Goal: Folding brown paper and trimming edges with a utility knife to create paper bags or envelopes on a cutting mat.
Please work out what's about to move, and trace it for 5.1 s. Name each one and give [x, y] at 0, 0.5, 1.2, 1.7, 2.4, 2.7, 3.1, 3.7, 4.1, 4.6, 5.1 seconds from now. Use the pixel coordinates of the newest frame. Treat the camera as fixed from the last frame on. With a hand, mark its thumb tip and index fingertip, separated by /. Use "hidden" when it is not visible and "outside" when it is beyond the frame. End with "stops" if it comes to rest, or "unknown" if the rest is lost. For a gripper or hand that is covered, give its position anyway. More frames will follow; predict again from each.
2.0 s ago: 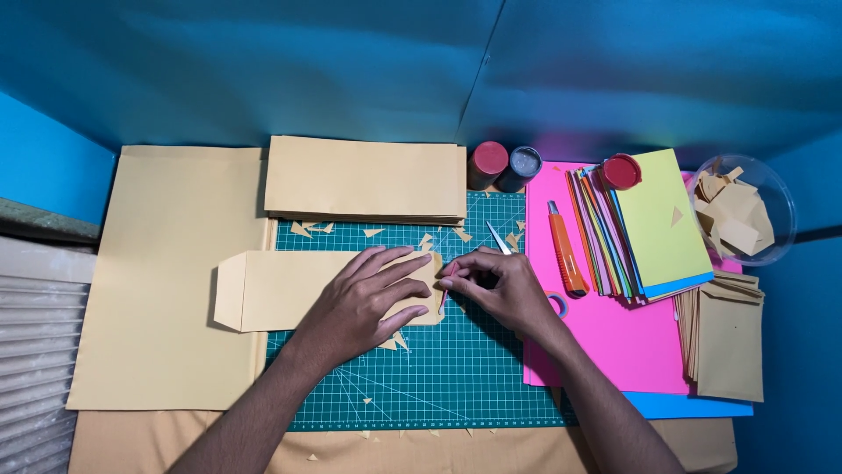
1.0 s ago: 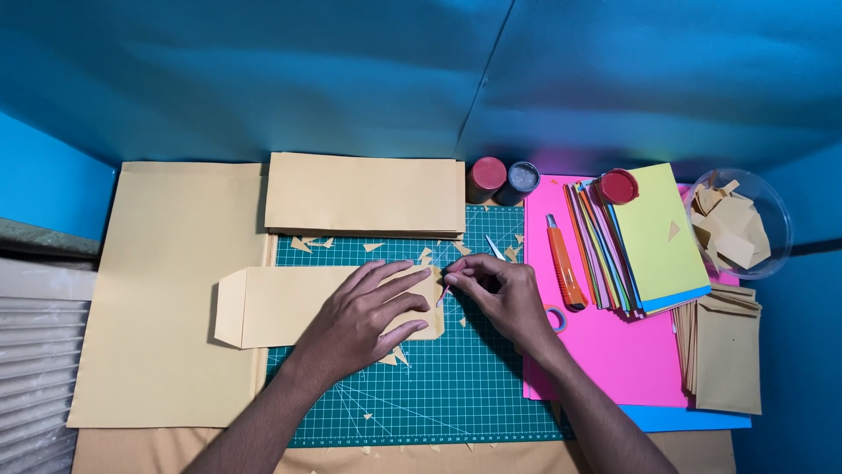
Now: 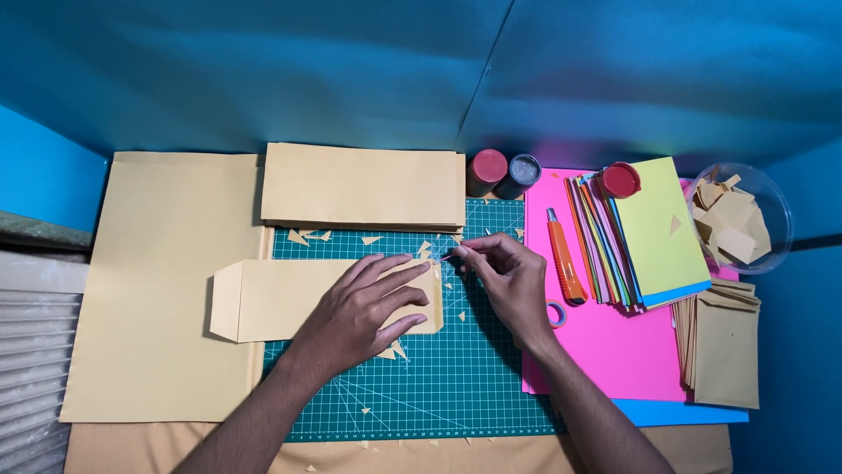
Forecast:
thin pink glue applicator stick: [454, 254] [454, 267] [448, 289] [445, 299] [447, 287] [446, 287] [447, 290] [447, 279] [451, 269] [453, 268] [455, 262]
right hand: [458, 251]/[459, 243] [454, 261]/[455, 252] [448, 279]/[447, 272] [444, 295]/[441, 286] [444, 283]/[441, 273] [444, 282]/[441, 272] [446, 285]/[441, 274] [449, 273]/[446, 263] [453, 262]/[451, 253] [455, 259]/[455, 252] [460, 253]/[460, 244]

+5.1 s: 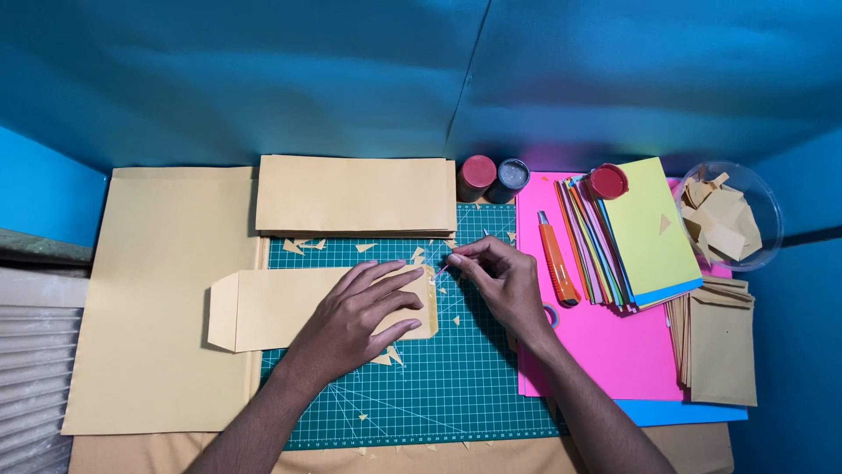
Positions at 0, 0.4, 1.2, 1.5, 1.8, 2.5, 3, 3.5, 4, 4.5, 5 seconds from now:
thin pink glue applicator stick: [447, 266] [449, 259] [446, 276] [480, 240] [539, 169] [517, 187] stops
left hand: [418, 324]/[420, 308] [418, 323]/[420, 307] [418, 323]/[419, 307] [417, 324]/[420, 306] [416, 323]/[421, 306] [415, 331]/[424, 291] stops
right hand: [452, 258]/[451, 249] [452, 255]/[452, 246] [445, 266]/[442, 260] [496, 235]/[497, 226] [550, 165]/[548, 165] [455, 300]/[449, 267] [444, 298]/[443, 266] [440, 304]/[444, 262] [435, 308]/[450, 253] [435, 326]/[465, 270] [427, 337]/[454, 275]

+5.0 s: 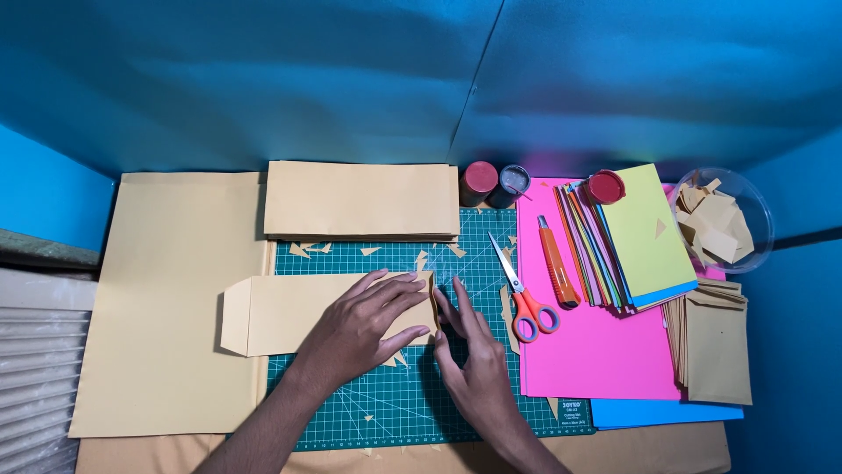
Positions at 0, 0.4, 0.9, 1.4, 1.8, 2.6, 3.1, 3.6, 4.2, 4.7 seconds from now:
right hand: [433, 339]/[459, 278] [451, 346]/[471, 291] [442, 365]/[461, 311] [435, 377]/[459, 318] [431, 388]/[445, 332] [433, 381]/[450, 326] [421, 358]/[449, 300] [414, 359]/[434, 305] [408, 348]/[433, 294] [413, 339]/[436, 286]

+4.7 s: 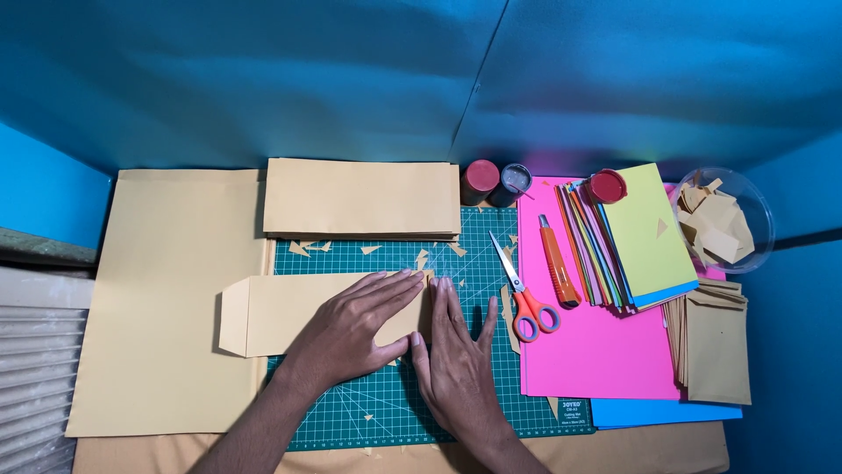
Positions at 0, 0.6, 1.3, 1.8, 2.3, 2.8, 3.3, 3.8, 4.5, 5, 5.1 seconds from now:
right hand: [414, 338]/[437, 285] [414, 329]/[435, 276] [418, 342]/[444, 285] [431, 361]/[459, 301] [424, 373]/[453, 312] [420, 377]/[438, 321] [421, 383]/[437, 328] [415, 370]/[431, 312] [417, 345]/[433, 289] [424, 334]/[432, 277] [422, 333]/[432, 276]

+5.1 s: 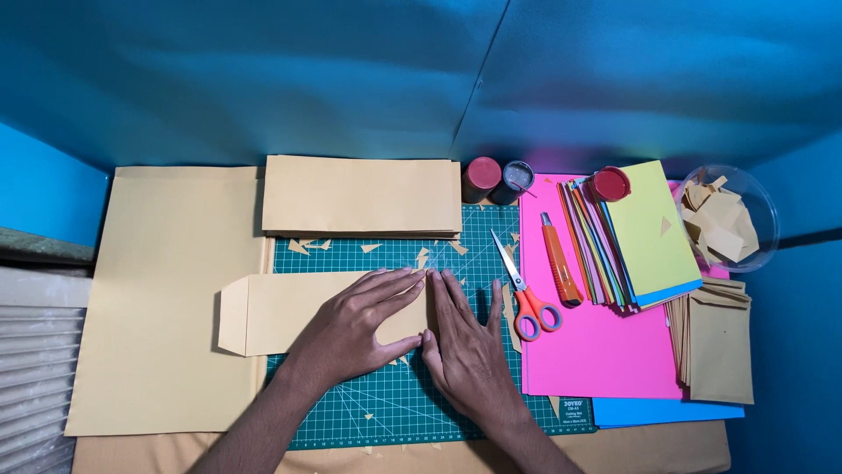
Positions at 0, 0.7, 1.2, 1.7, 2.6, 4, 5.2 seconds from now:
brown paper envelope with flap: [329, 312] [329, 312] [328, 311] [329, 311] [328, 312] [330, 312] [378, 299]
left hand: [422, 344]/[423, 280] [421, 347]/[423, 281] [421, 346]/[423, 282] [423, 347]/[425, 281] [421, 348]/[423, 280] [426, 348]/[430, 289] [386, 279]/[350, 235]
right hand: [423, 332]/[433, 275] [424, 359]/[436, 301] [430, 389]/[436, 334] [442, 386]/[455, 328] [435, 339]/[446, 286] [470, 356]/[473, 334] [474, 311]/[470, 295]

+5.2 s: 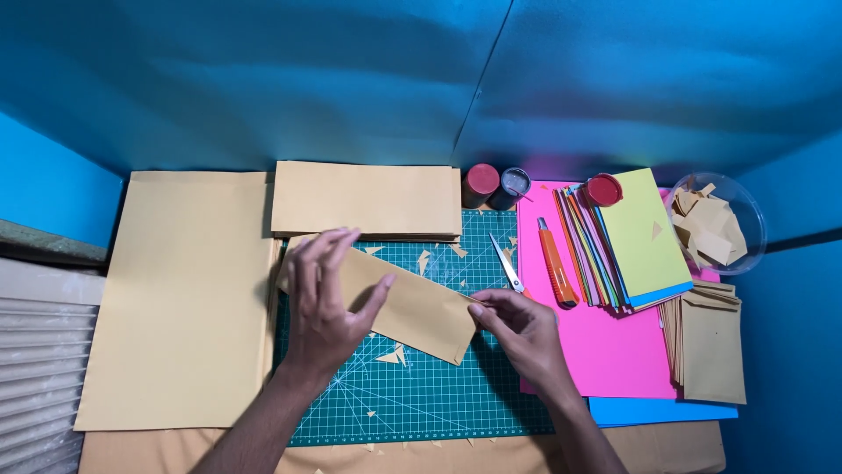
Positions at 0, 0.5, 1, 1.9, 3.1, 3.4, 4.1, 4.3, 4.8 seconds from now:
brown paper envelope with flap: [382, 298] [408, 311] [418, 312] [390, 344] [387, 353] stops
thin pink glue applicator stick: [522, 196] [522, 196] [522, 196] [522, 196] [529, 187] [535, 179] [498, 251] [480, 267] [467, 268]
left hand: [390, 278]/[357, 235] [410, 302]/[401, 261] [392, 302]/[398, 269] [433, 338]/[416, 288] [431, 334]/[406, 288] [423, 325]/[412, 313] [419, 327]/[436, 298] [418, 321]/[433, 291] [416, 316]/[430, 294]
right hand: [473, 311]/[470, 295] [518, 304]/[509, 291] [495, 283]/[501, 260] [478, 258]/[480, 242] [531, 188]/[534, 179] [545, 178]/[548, 169] [519, 255]/[516, 246] [490, 271]/[489, 262] [479, 269]/[478, 260]

